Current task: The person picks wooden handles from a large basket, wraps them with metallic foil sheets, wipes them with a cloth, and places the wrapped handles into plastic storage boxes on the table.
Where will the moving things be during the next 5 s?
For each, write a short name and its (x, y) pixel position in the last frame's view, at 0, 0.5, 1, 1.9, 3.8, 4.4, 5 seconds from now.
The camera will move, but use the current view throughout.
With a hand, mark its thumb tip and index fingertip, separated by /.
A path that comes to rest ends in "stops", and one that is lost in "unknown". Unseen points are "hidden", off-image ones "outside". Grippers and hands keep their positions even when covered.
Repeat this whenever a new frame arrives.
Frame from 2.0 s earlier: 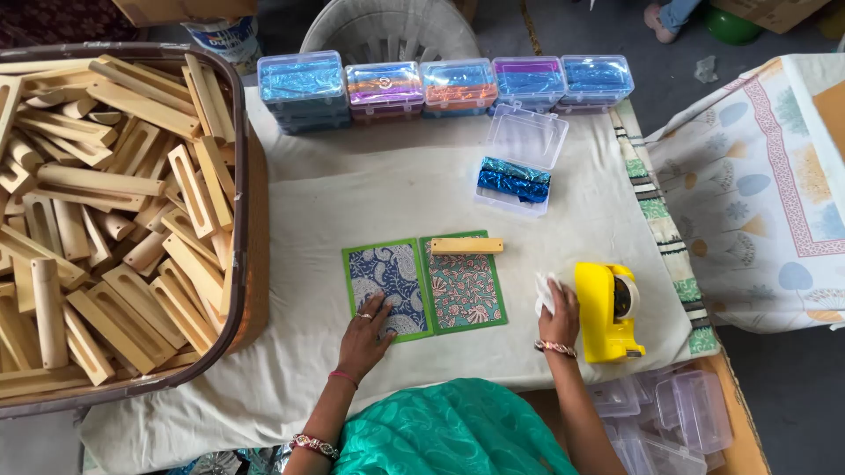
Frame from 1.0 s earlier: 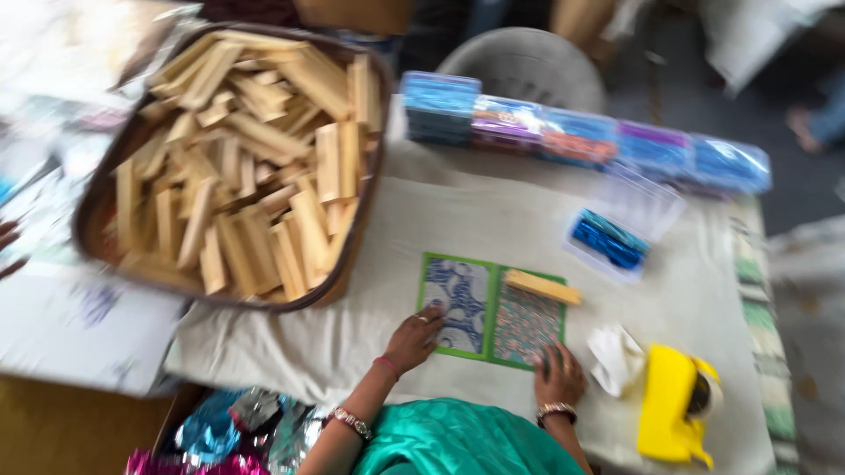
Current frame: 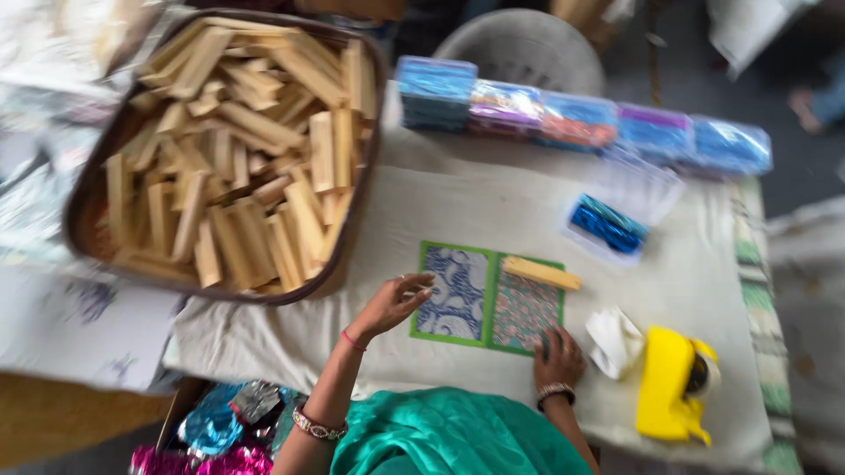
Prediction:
white cloth: (613, 340) (613, 340) (613, 340) (603, 330) (573, 307) hidden hidden
blue and silver foil sheet: (214, 421) (214, 421) (214, 421) (214, 421) (214, 421) (237, 402) (277, 381)
left hand: (429, 293)/(433, 278) (370, 295)/(376, 294) (438, 305)/(444, 302) (435, 311)/(443, 307) (235, 427)/(234, 425) (236, 422)/(228, 419) (299, 422)/(284, 416)
right hand: (539, 344)/(548, 332) (494, 333)/(496, 318) (596, 398)/(597, 393) (581, 342)/(606, 322) unknown

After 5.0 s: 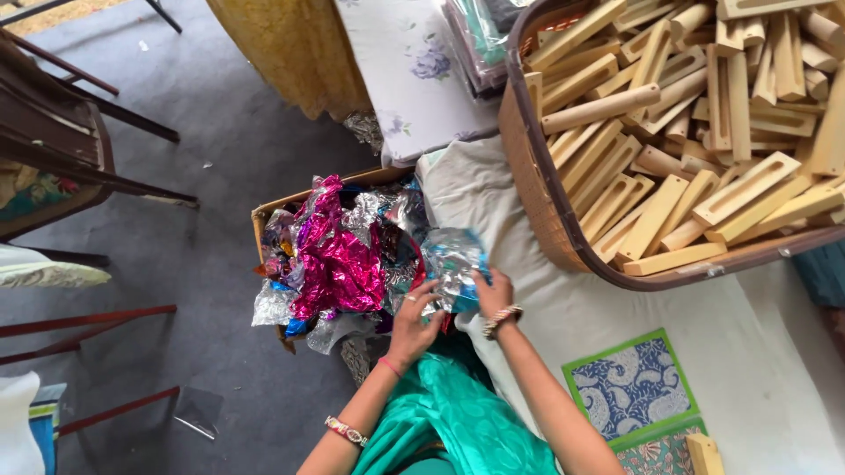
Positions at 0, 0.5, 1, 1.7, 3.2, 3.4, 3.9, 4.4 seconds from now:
blue and silver foil sheet: (454, 265) (477, 280) (437, 288) (405, 293) (436, 303) (433, 312) (430, 309) (417, 288)
red and silver foil sheet: (433, 301) (433, 301) (433, 301) (433, 306) (388, 243) (388, 232) (406, 217) (325, 280)
left hand: (442, 314)/(440, 299) (420, 257)/(413, 237) (404, 263)/(408, 261) (385, 292)/(395, 284) (401, 289)/(400, 259) (393, 279)/(392, 266) (393, 260)/(397, 247) (324, 313)/(323, 296)
right hand: (472, 271)/(474, 268) (501, 292)/(502, 283) (463, 323)/(459, 307) (438, 320)/(437, 299) (443, 311)/(440, 284) (441, 300)/(445, 274) (440, 299)/(454, 265) (427, 285)/(440, 246)

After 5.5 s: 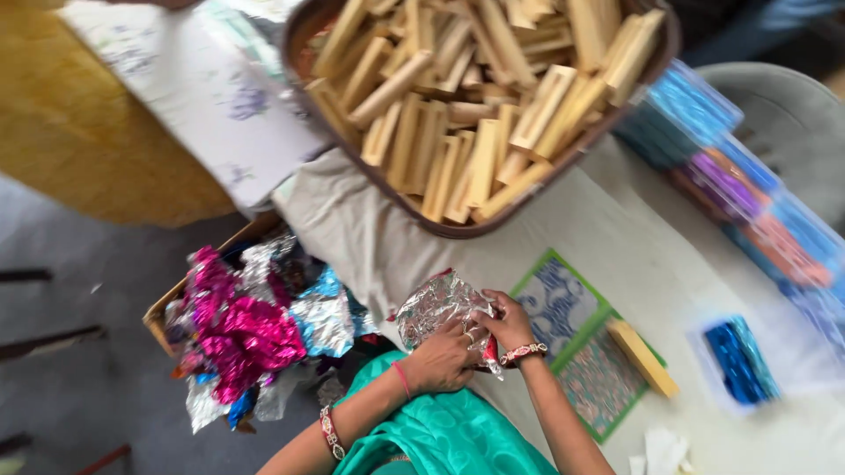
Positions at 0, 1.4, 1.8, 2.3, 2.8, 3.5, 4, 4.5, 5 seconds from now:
wooden handle: (643, 358) (643, 358) (643, 358) (643, 358) (631, 345) (574, 320) (571, 314) (572, 309) (567, 307)
red and silver foil sheet: (445, 314) (547, 349) (544, 341) (552, 345) (553, 348) (542, 337) (544, 336) (545, 339) (541, 330)
left hand: (469, 372)/(481, 358) (552, 298)/(559, 271) (556, 274)/(554, 271) (564, 336)/(578, 312) (568, 360)/(583, 317) (568, 361)/(574, 315) (538, 330)/(543, 280) stops
right hand: (476, 316)/(485, 290) (552, 337)/(571, 316) (556, 333)/(577, 313) (560, 339)/(582, 317) (629, 358)/(653, 342) (573, 333)/(593, 316) (569, 327)/(584, 307) stops

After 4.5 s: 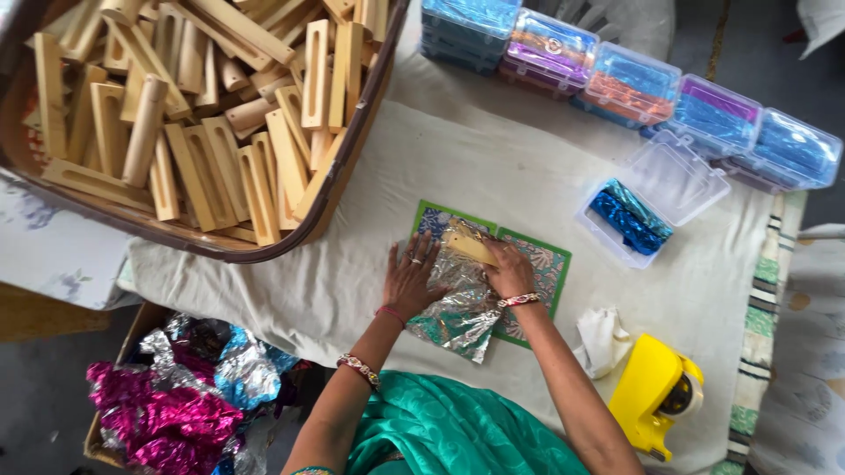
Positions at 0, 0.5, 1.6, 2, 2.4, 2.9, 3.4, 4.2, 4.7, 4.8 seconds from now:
wooden handle: (475, 249) (471, 250) (474, 253) (469, 253) (486, 263) (487, 264) (484, 263) (482, 276) stops
red and silver foil sheet: (458, 293) (451, 287) (459, 271) (452, 292) (463, 297) (461, 298) (458, 293) (456, 303) stops
left hand: (451, 289)/(436, 240) (447, 290)/(432, 240) (451, 290)/(437, 241) (446, 291)/(429, 239) (454, 256)/(451, 231) (465, 261)/(461, 225) (463, 259)/(463, 215) (458, 271)/(457, 253) (453, 271)/(457, 261) (454, 269)/(456, 262)
right hand: (482, 266)/(485, 239) (477, 266)/(480, 240) (481, 270)/(483, 244) (482, 272)/(484, 246) (525, 259)/(533, 247) (501, 269)/(514, 247) (496, 275)/(510, 252) (494, 288)/(506, 264) (501, 291)/(508, 272) (506, 293)/(512, 278)

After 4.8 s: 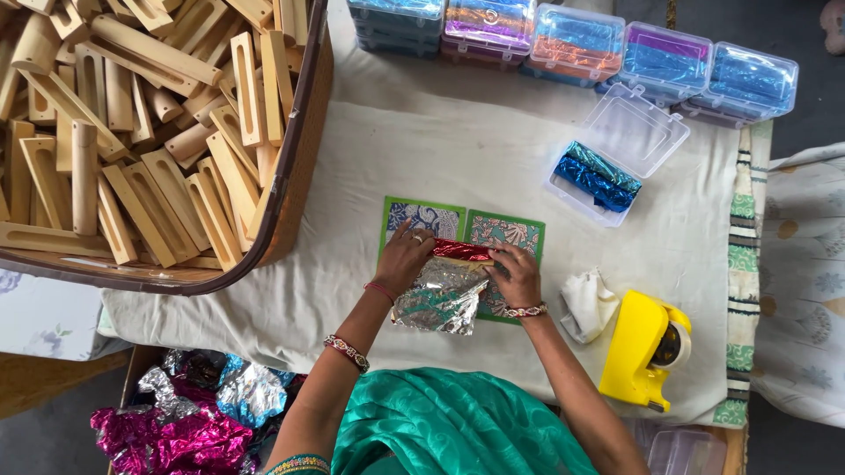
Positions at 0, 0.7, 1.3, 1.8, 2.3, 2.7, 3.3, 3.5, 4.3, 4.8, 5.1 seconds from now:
right hand: (487, 270)/(491, 254) (495, 252)/(499, 256) (500, 255)/(503, 259) (499, 252)/(502, 254) (467, 264)/(473, 249) (475, 247)/(479, 246) (475, 260)/(477, 253) (476, 251)/(480, 248) (480, 245)/(483, 245) (485, 244)/(482, 240) (496, 246)/(489, 238)

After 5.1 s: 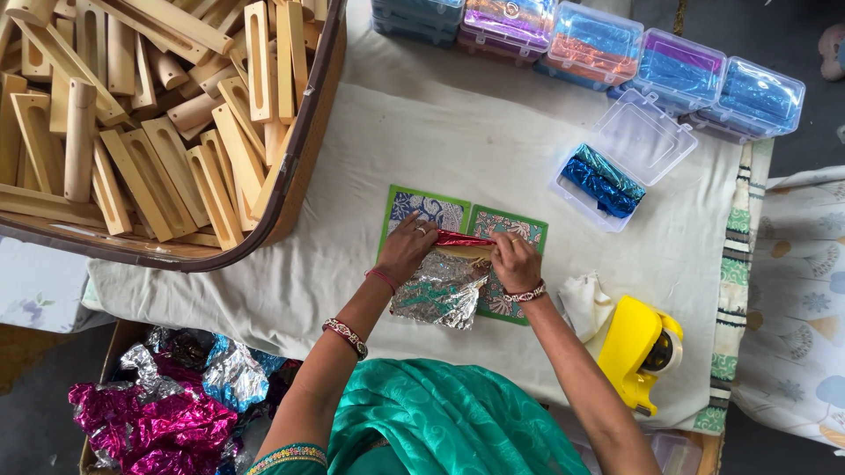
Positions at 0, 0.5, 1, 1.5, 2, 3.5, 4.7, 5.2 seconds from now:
left hand: (433, 246)/(434, 239) (433, 246)/(434, 239) (435, 245)/(435, 236) (431, 247)/(444, 227) (428, 244)/(445, 227) (421, 255)/(442, 233) (419, 252)/(425, 218) (433, 249)/(443, 235)
right hand: (500, 244)/(494, 235) (481, 261)/(489, 248) (492, 255)/(497, 245) (495, 241)/(497, 239) (493, 245)/(496, 232) (477, 256)/(486, 238) (472, 267)/(487, 253) (477, 257)/(488, 246)

